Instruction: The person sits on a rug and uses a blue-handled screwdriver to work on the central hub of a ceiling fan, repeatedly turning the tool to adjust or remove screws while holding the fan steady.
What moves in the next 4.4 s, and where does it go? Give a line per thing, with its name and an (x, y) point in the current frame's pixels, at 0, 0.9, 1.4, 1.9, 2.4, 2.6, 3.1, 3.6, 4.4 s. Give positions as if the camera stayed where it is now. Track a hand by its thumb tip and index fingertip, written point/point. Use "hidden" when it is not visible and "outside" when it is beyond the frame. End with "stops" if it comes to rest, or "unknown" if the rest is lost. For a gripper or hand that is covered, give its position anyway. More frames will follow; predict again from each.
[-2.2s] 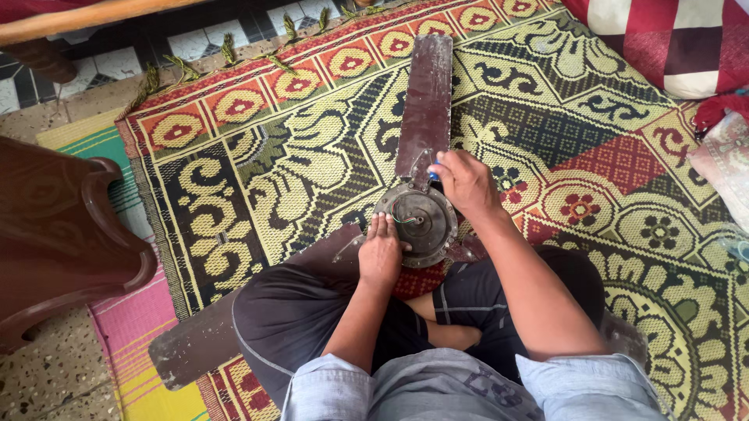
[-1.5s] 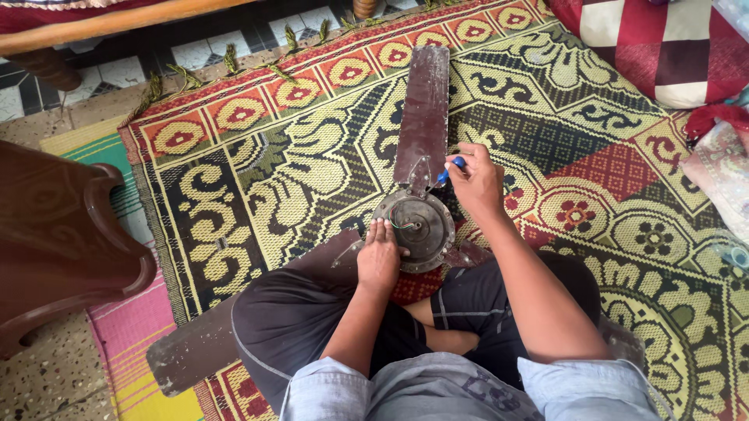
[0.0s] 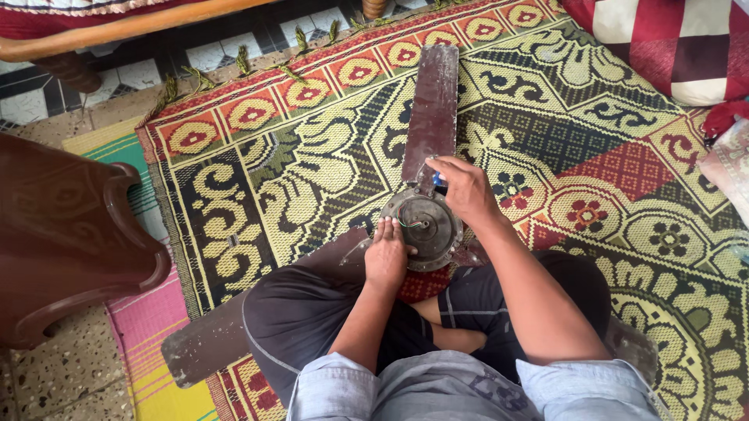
blue-handled screwdriver: (439, 180) (440, 183) (431, 178) (439, 175) (441, 172) (446, 176) (454, 180) (436, 175) (522, 199)
right hand: (448, 170)/(428, 158) (430, 193)/(440, 177) (436, 179)/(435, 170) (430, 177)/(445, 171) (431, 176)/(448, 169) (434, 174)/(453, 172) (442, 172)/(448, 175) (424, 172)/(443, 171) (526, 195)/(540, 190)

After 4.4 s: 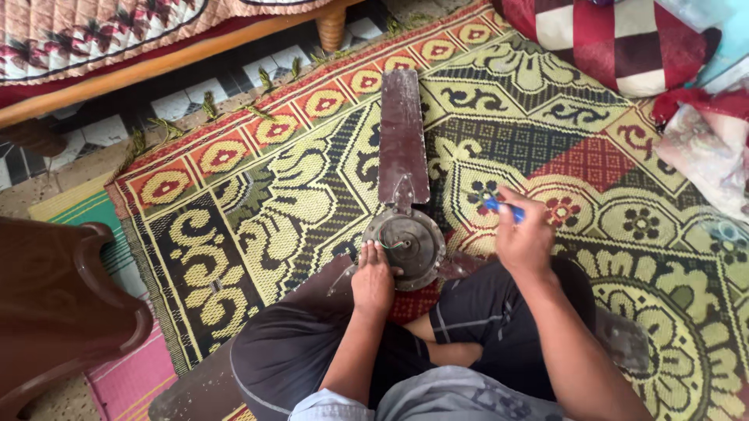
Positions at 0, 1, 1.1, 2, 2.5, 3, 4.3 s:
blue-handled screwdriver: (499, 208) (713, 297) (702, 281) (473, 219) (460, 201) (492, 176) (426, 192)
left hand: (401, 269)/(374, 244) (411, 286)/(366, 249) (407, 282)/(364, 248) (408, 281)/(369, 248) (409, 278)/(371, 246) (414, 272)/(375, 240) (415, 273)/(377, 242)
right hand: (501, 204)/(514, 198) (703, 305)/(718, 319) (690, 293)/(707, 306) (468, 229)/(478, 225) (462, 212)/(472, 201) (491, 178)/(498, 172) (435, 196)/(421, 178)

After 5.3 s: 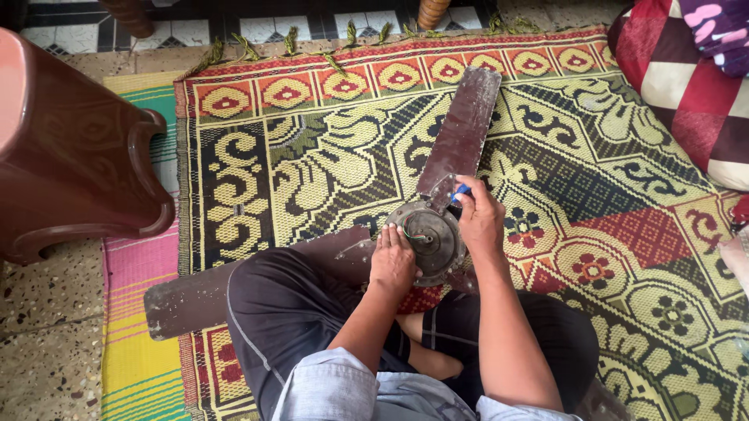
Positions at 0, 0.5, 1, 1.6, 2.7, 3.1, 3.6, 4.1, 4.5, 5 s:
right hand: (460, 191)/(460, 174) (455, 189)/(467, 176) (446, 195)/(460, 181) (461, 200)/(450, 173) (474, 195)/(466, 169) (472, 192)/(464, 165) (457, 190)/(455, 170) stops

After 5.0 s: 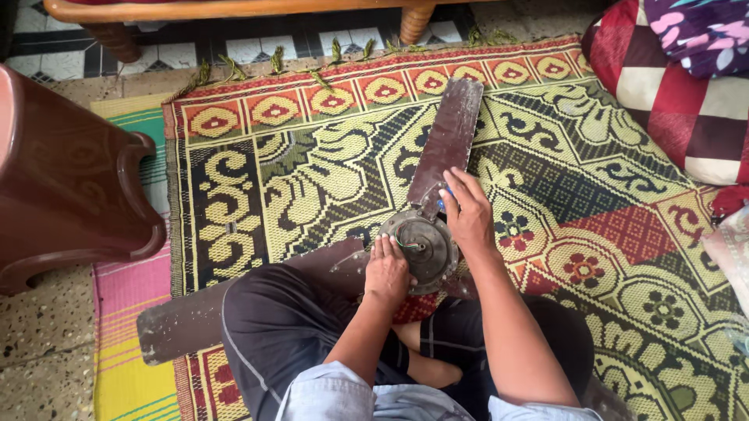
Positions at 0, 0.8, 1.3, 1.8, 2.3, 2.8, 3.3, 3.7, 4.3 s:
blue-handled screwdriver: (444, 199) (443, 195) (450, 207) (446, 203) (444, 199) (485, 225) (496, 209) (496, 215) (468, 227)
right hand: (443, 191)/(444, 174) (445, 197)/(446, 168) (446, 194)/(459, 169) (450, 194)/(444, 179) (450, 202)/(448, 174) (514, 224)/(509, 214) (488, 250)/(482, 208) (481, 261)/(477, 220) (476, 238)/(483, 245)

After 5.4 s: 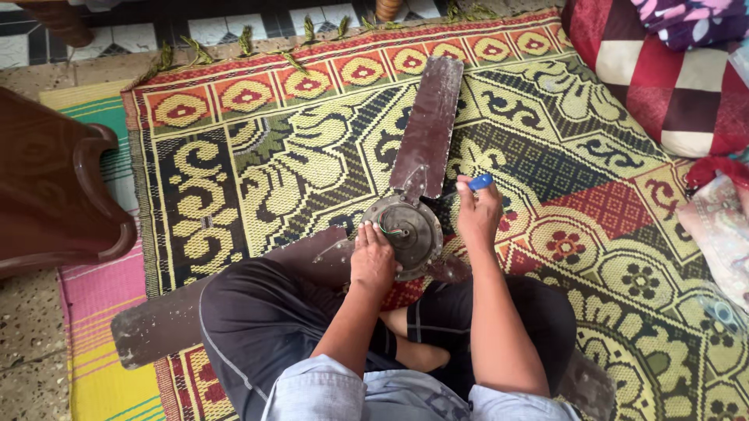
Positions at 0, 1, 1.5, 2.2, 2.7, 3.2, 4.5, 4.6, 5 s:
blue-handled screwdriver: (476, 184) (458, 171) (441, 169) (435, 170) (427, 170) (434, 175) (433, 178) stops
right hand: (462, 183)/(466, 177) (446, 173)/(472, 153) (430, 169)/(451, 159) (424, 172)/(443, 161) (416, 175)/(431, 151) (423, 177)/(435, 161) (424, 175)/(436, 150) (425, 175)/(436, 148) (430, 169)/(434, 140)

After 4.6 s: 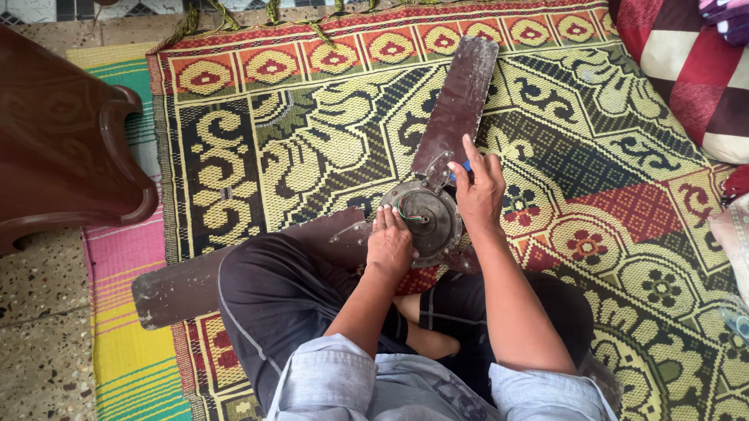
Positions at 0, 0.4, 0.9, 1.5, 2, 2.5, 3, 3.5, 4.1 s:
right hand: (450, 164)/(465, 137) (457, 159)/(465, 128) (450, 161)/(460, 129) (470, 173)/(464, 159) (465, 175)/(459, 161) (448, 171)/(462, 153) (455, 173)/(453, 141) (452, 166)/(461, 138) (455, 168)/(453, 140)

